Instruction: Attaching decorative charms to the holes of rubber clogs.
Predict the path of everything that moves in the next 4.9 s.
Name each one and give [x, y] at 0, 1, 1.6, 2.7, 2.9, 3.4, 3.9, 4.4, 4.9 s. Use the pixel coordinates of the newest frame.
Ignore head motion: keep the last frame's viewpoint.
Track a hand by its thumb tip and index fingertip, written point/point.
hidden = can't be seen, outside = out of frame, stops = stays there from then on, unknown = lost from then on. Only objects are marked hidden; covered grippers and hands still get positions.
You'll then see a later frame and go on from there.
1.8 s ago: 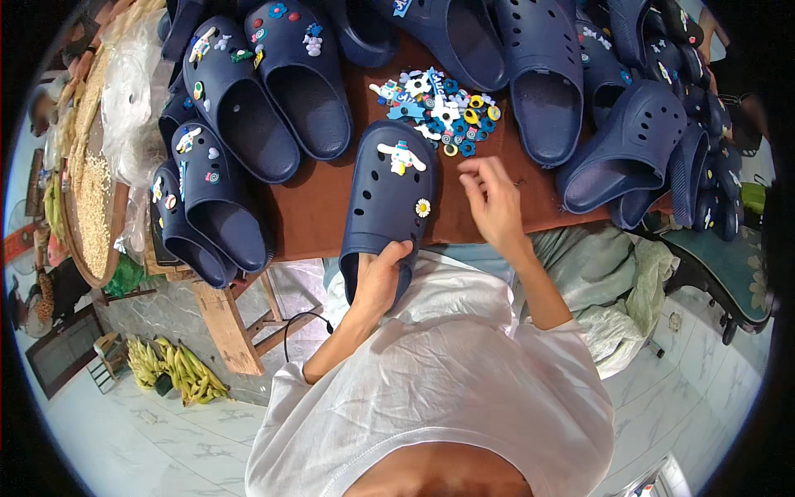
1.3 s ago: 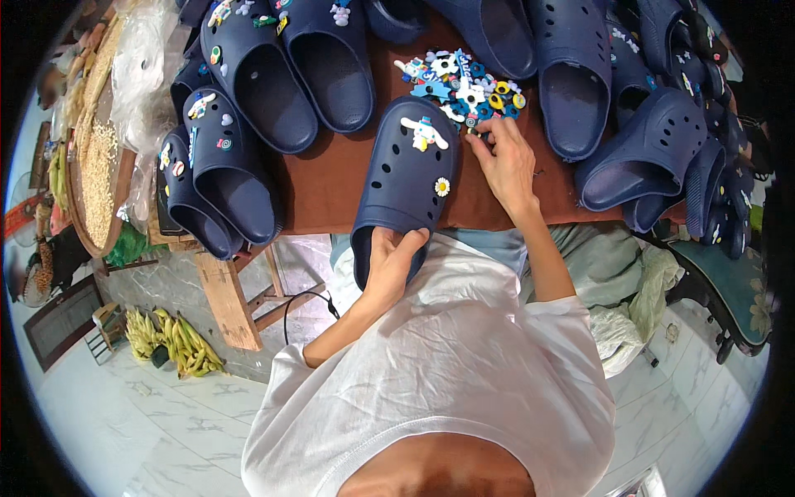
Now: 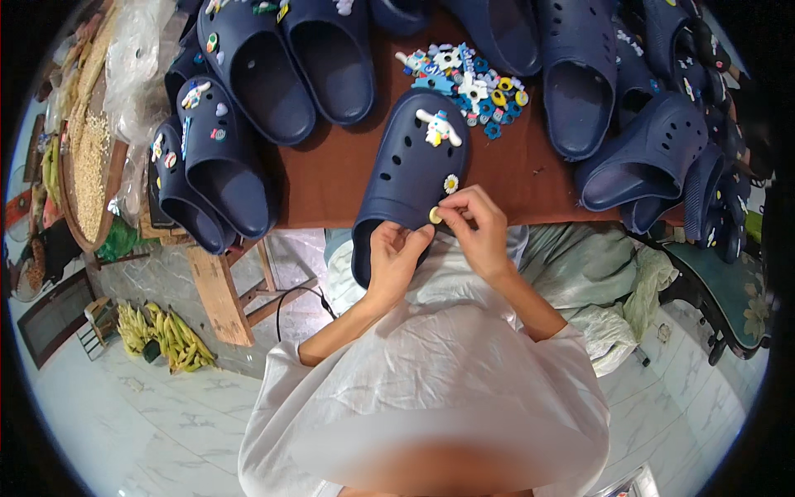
navy rubber clog: [410, 180] [412, 178] [416, 180] [415, 177] [418, 179] [421, 183] [420, 189] stops
white daisy charm: [451, 184] [448, 180] [450, 183] hidden hidden hidden [456, 226] [456, 221] [466, 221]
pale yellow round charm: [436, 215] [437, 210] [439, 213] [456, 228] [451, 232] [442, 240] [432, 247] [433, 243] [445, 243]
yellow and blue round charm: [499, 97] [500, 97] [512, 132] [433, 198] [428, 200] [414, 220] [414, 206] [411, 193] [421, 193]
small light blue charm: hidden hidden hidden hidden hidden [520, 129] [520, 129] [518, 138] [469, 177]
left hand: [429, 225]/[432, 210] [382, 202]/[397, 188] [383, 191]/[401, 170] [434, 209]/[435, 188] [430, 207]/[429, 189] [397, 211]/[400, 200] [405, 199]/[404, 189] [420, 199]/[411, 181] [436, 223]/[432, 190]
right hand: [437, 210]/[443, 205] [504, 115]/[507, 93] [518, 135]/[506, 122] [445, 196]/[444, 186] [440, 204]/[442, 195] [430, 236]/[414, 207] [523, 150]/[527, 125] [516, 141]/[522, 130] [475, 184]/[470, 169]

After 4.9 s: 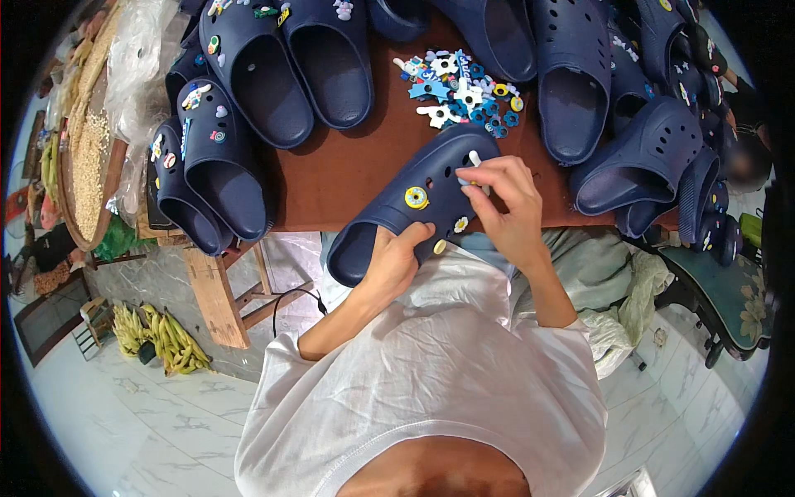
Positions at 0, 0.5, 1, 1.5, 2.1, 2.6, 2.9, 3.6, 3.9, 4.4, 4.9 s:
navy rubber clog: [414, 199] [409, 214] [407, 218] [396, 228] [379, 233] [378, 237] [374, 235] [397, 208] [444, 168] [538, 110] [636, 17]
white daisy charm: [461, 225] [460, 236] hidden hidden hidden hidden hidden [436, 234] [487, 206] [612, 112] [675, 5]
pale yellow round charm: [440, 247] hidden hidden hidden hidden hidden hidden [414, 256] [460, 237] [595, 146] [670, 19]
yellow and blue round charm: [416, 198] [431, 217] [433, 223] [423, 235] [409, 245] [404, 240] [406, 241] [383, 204] [408, 174] [525, 87] outside
small light blue charm: [463, 181] [464, 192] [464, 203] [455, 211] [434, 220] [434, 224] [435, 224] [416, 179] [446, 140] [548, 46] outside
left hand: [431, 227]/[427, 194] [440, 247]/[437, 211] [442, 251]/[440, 224] [432, 264]/[430, 236] [414, 274]/[414, 236] [411, 267]/[408, 228] [409, 266]/[409, 220] [400, 234]/[404, 205] [418, 201]/[431, 166] [539, 201]/[537, 137] [509, 231]/[527, 215]
right hand: [469, 189]/[465, 174] [472, 201]/[471, 183] [465, 211]/[469, 191] [460, 218]/[471, 206] [440, 228]/[458, 209] [439, 232]/[436, 179] [438, 234]/[433, 183] [491, 171]/[494, 148] [458, 240]/[501, 192] [525, 214]/[551, 175] [660, 76]/[672, 62]

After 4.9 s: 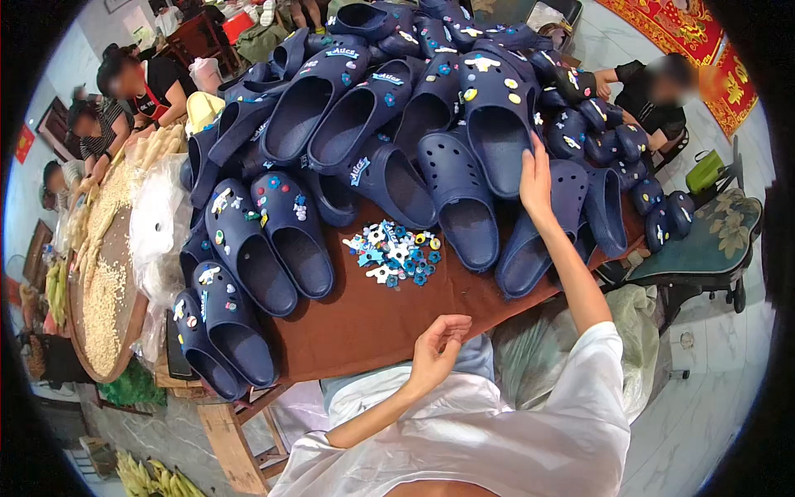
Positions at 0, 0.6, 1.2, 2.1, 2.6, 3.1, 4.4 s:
navy rubber clog: [458, 199] [458, 199] [461, 202] [385, 346] [369, 337] stops
left hand: [456, 335]/[465, 319] [425, 331]/[433, 319] [416, 332]/[426, 323] [353, 350]/[352, 331] [376, 379]/[383, 368] [396, 376]/[403, 373] [360, 314]/[374, 302]
right hand: [527, 153]/[533, 132] [513, 152]/[529, 131] [491, 201]/[478, 172] [415, 355]/[392, 337] [398, 358]/[392, 332] [401, 286]/[393, 277] [388, 288]/[381, 281]

